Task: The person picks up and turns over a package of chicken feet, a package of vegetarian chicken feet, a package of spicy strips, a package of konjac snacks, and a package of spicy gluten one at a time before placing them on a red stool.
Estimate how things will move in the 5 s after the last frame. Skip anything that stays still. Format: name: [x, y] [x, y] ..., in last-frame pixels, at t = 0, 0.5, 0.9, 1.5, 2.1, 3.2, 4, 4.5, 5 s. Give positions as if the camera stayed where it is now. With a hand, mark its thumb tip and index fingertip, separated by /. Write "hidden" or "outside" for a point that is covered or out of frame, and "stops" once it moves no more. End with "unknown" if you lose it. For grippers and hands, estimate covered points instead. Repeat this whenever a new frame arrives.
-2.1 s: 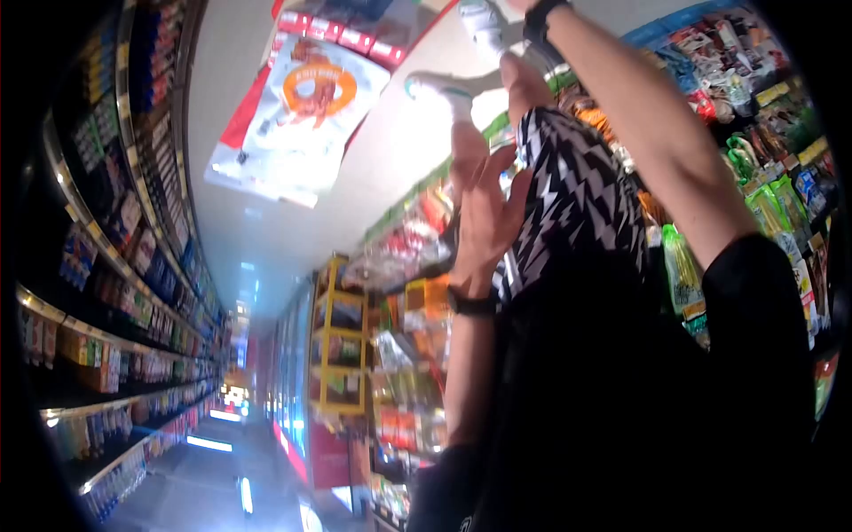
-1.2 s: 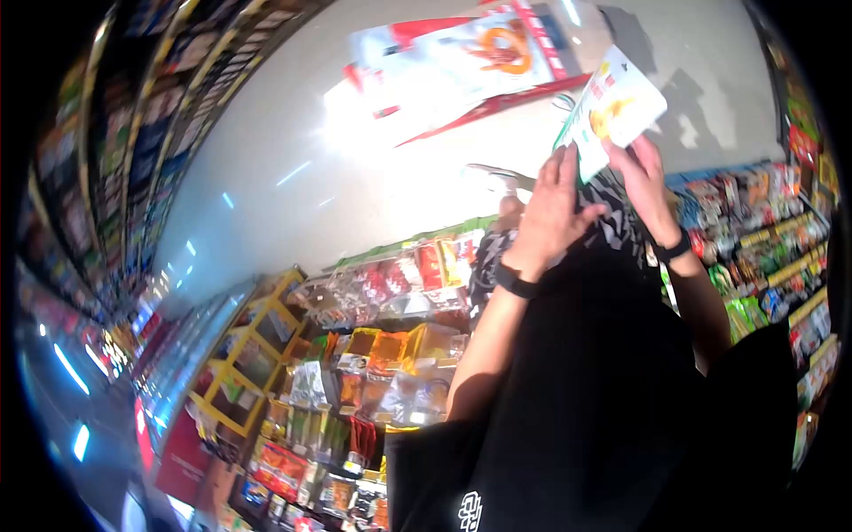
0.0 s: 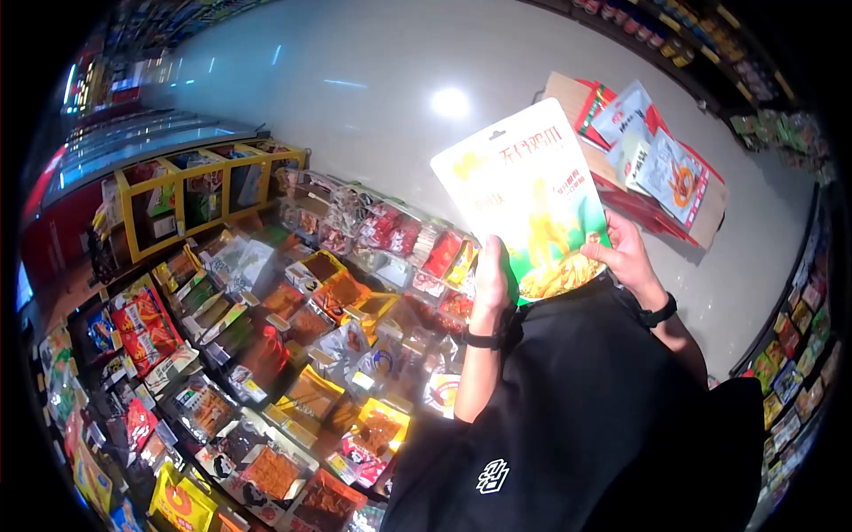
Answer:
green and white chicken feet package: [527, 202] [321, 195] [266, 215] [225, 186] [214, 236] [210, 306] [210, 312] [220, 302] [213, 308]
left hand: [485, 229]/[508, 214] [311, 219]/[337, 203] [288, 225]/[286, 216] [244, 178]/[247, 179] [231, 227]/[236, 226] [219, 290]/[226, 290] [213, 301]/[221, 302] [227, 286]/[236, 286] [215, 294]/[223, 295]
right hand: [582, 244]/[577, 216] [375, 210]/[376, 194] [294, 199]/[296, 192] [237, 151]/[242, 148] [220, 199]/[223, 201] [205, 270]/[209, 275] [205, 280]/[209, 285] [213, 266]/[216, 269] [212, 270]/[215, 275]

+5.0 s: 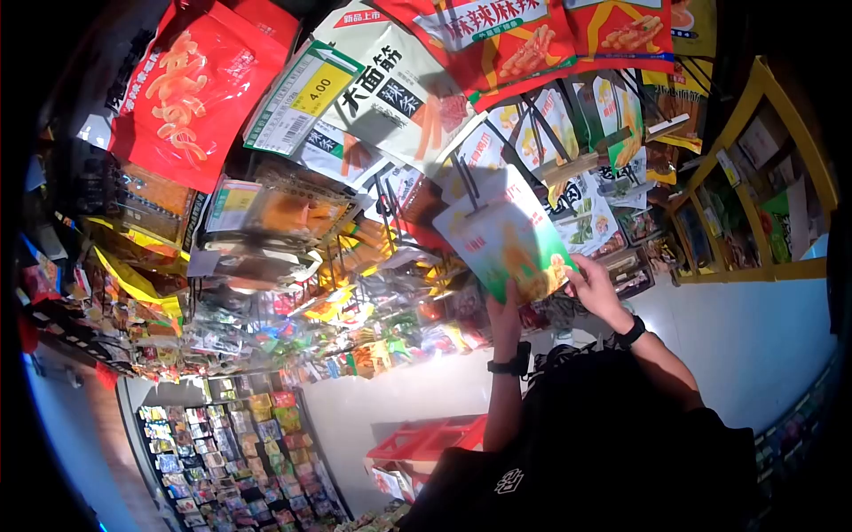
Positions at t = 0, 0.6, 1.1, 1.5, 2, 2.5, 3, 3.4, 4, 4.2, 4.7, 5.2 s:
green and white chicken feet package: [506, 237] [505, 237] [504, 226] [489, 187] [482, 193] stops
left hand: [512, 278]/[511, 272] [506, 276]/[511, 272] [503, 266]/[505, 260] [476, 211]/[479, 208] [520, 310]/[508, 303] [526, 399]/[527, 402] [484, 467]/[486, 465] [473, 497]/[476, 494] [440, 501]/[443, 500] [427, 504]/[431, 502] [409, 511]/[412, 509] [398, 496]/[403, 493]
right hand: [568, 268]/[564, 257] [564, 268]/[559, 256] [564, 261]/[561, 245] [523, 225]/[532, 192] [595, 322]/[597, 320] [595, 339]/[587, 327] [534, 396]/[530, 386] [488, 454]/[483, 445] [446, 461]/[444, 455] [433, 460]/[431, 455] [408, 483]/[407, 478] [396, 482]/[399, 474]

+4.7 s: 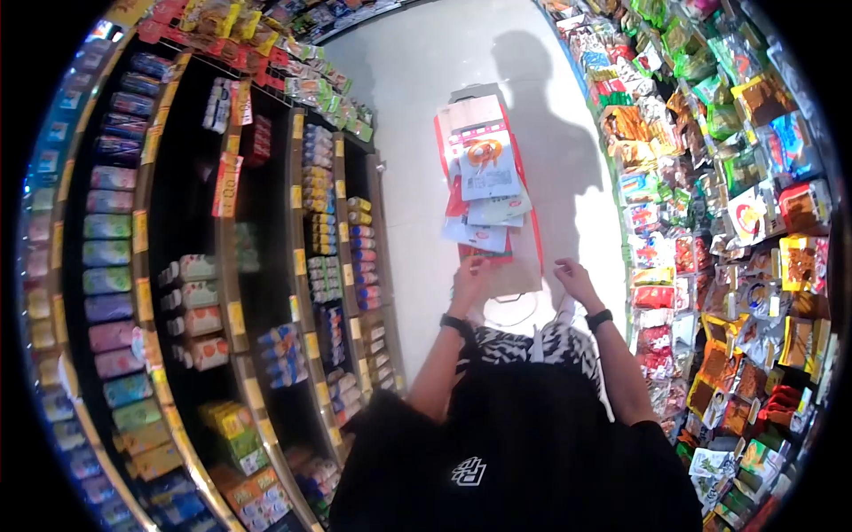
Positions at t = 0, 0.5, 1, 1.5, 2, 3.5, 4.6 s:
white and orange vegetarian chicken feet package: [486, 164] [485, 167] [489, 162] [498, 144] [595, 303] [578, 521] outside
left hand: [487, 257]/[482, 253] [474, 194]/[474, 198] [477, 184]/[476, 184] [511, 140]/[512, 128] [581, 310]/[579, 276] [551, 524]/[556, 513] outside
right hand: [555, 264]/[557, 256] [519, 208]/[525, 204] [521, 206]/[528, 198] [563, 200]/[574, 177] [601, 306]/[598, 301] outside outside

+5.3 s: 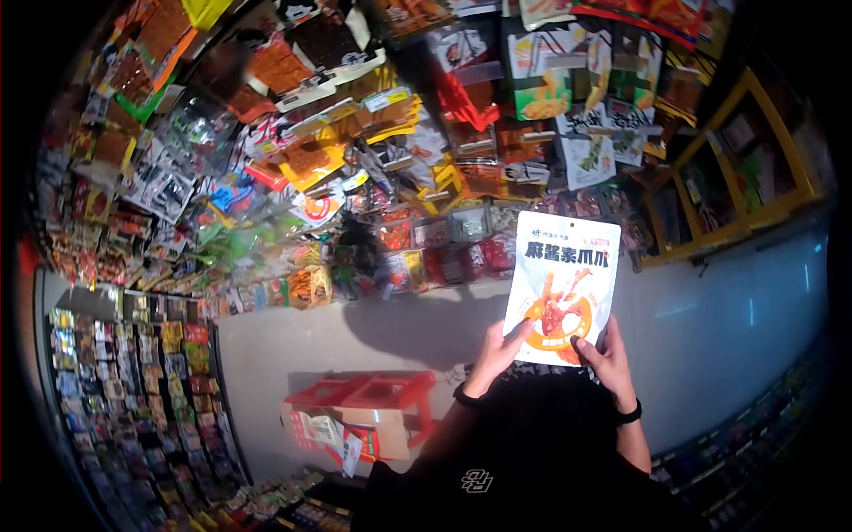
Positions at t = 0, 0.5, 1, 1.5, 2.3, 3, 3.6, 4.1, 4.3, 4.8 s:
white and orange vegetarian chicken feet package: [562, 289] [565, 230] [526, 240] [448, 255] [345, 300] [327, 258] [310, 225] stops
left hand: [531, 319]/[530, 318] [555, 263]/[554, 259] [535, 277]/[528, 281] [451, 300]/[450, 294] [347, 325]/[348, 319] [332, 278]/[333, 277] [311, 246]/[314, 244] [312, 254]/[316, 255] [318, 254]/[320, 254] [301, 247]/[305, 245]
right hand: [580, 337]/[592, 308] [599, 263]/[600, 237] [570, 255]/[556, 231] [485, 277]/[481, 247] [359, 306]/[358, 285] [343, 255]/[345, 247] [316, 232]/[322, 227] [313, 238]/[318, 233] [321, 238]/[326, 235] [326, 235]/[333, 231]

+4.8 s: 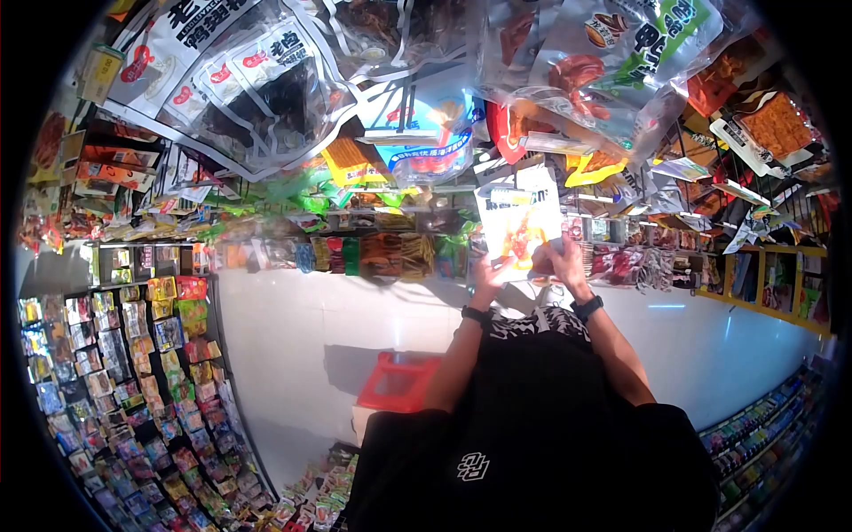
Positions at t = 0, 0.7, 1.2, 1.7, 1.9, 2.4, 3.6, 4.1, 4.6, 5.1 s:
white and orange vegetarian chicken feet package: [519, 226] [518, 193] [507, 194] stops
cream spicy gluten package: [438, 445] [438, 445] [438, 445] [438, 445] [438, 445] [438, 445] [438, 446] [479, 430] [507, 424] [541, 410]
left hand: [512, 254]/[510, 249] [511, 214]/[494, 203] [498, 302]/[488, 299] [524, 347]/[521, 347] [541, 368]/[538, 370] [523, 413]/[523, 411] [452, 436]/[460, 426] [464, 433]/[470, 427] [500, 429]/[496, 420] [507, 433]/[515, 402]
right hand: [547, 243]/[553, 238] [542, 209]/[550, 201] [565, 272]/[569, 263] [580, 278]/[582, 276] [593, 290]/[597, 289] [572, 297]/[572, 293] [509, 396]/[503, 388] [521, 383]/[515, 376] [520, 373]/[501, 355] [564, 384]/[545, 377]

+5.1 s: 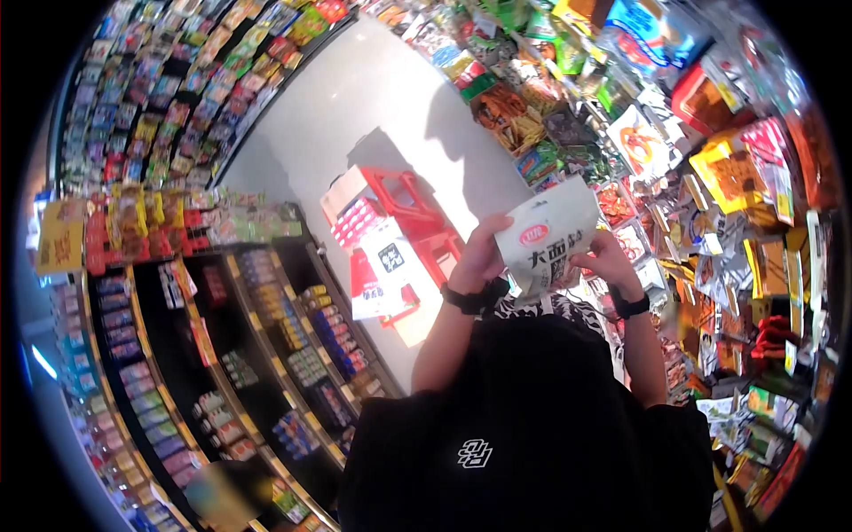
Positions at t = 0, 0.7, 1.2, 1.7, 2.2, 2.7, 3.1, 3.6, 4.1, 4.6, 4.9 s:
cream spicy gluten package: [547, 239] [660, 278] [668, 317] [654, 374] [684, 444] [692, 472] [739, 486] hidden hidden hidden hidden
red and white konjac snack package: hidden hidden [653, 257] [660, 318] [687, 398] [705, 434] [747, 438] [784, 433] hidden hidden hidden
left hand: [509, 214]/[536, 210] [618, 275]/[620, 272] [634, 294]/[634, 298] [636, 354]/[636, 341] [659, 438]/[669, 419] [673, 464]/[686, 449] [719, 468]/[728, 453] [760, 459]/[767, 449] [771, 470]/[778, 460] [780, 467]/[785, 457] unknown
right hand: [573, 258]/[565, 236] [666, 300]/[664, 292] [645, 340]/[661, 330] [620, 385]/[632, 383] [642, 459]/[668, 450] [657, 481]/[670, 470] [707, 486]/[715, 478] [757, 484]/[763, 476] [764, 487]/[771, 482] unknown

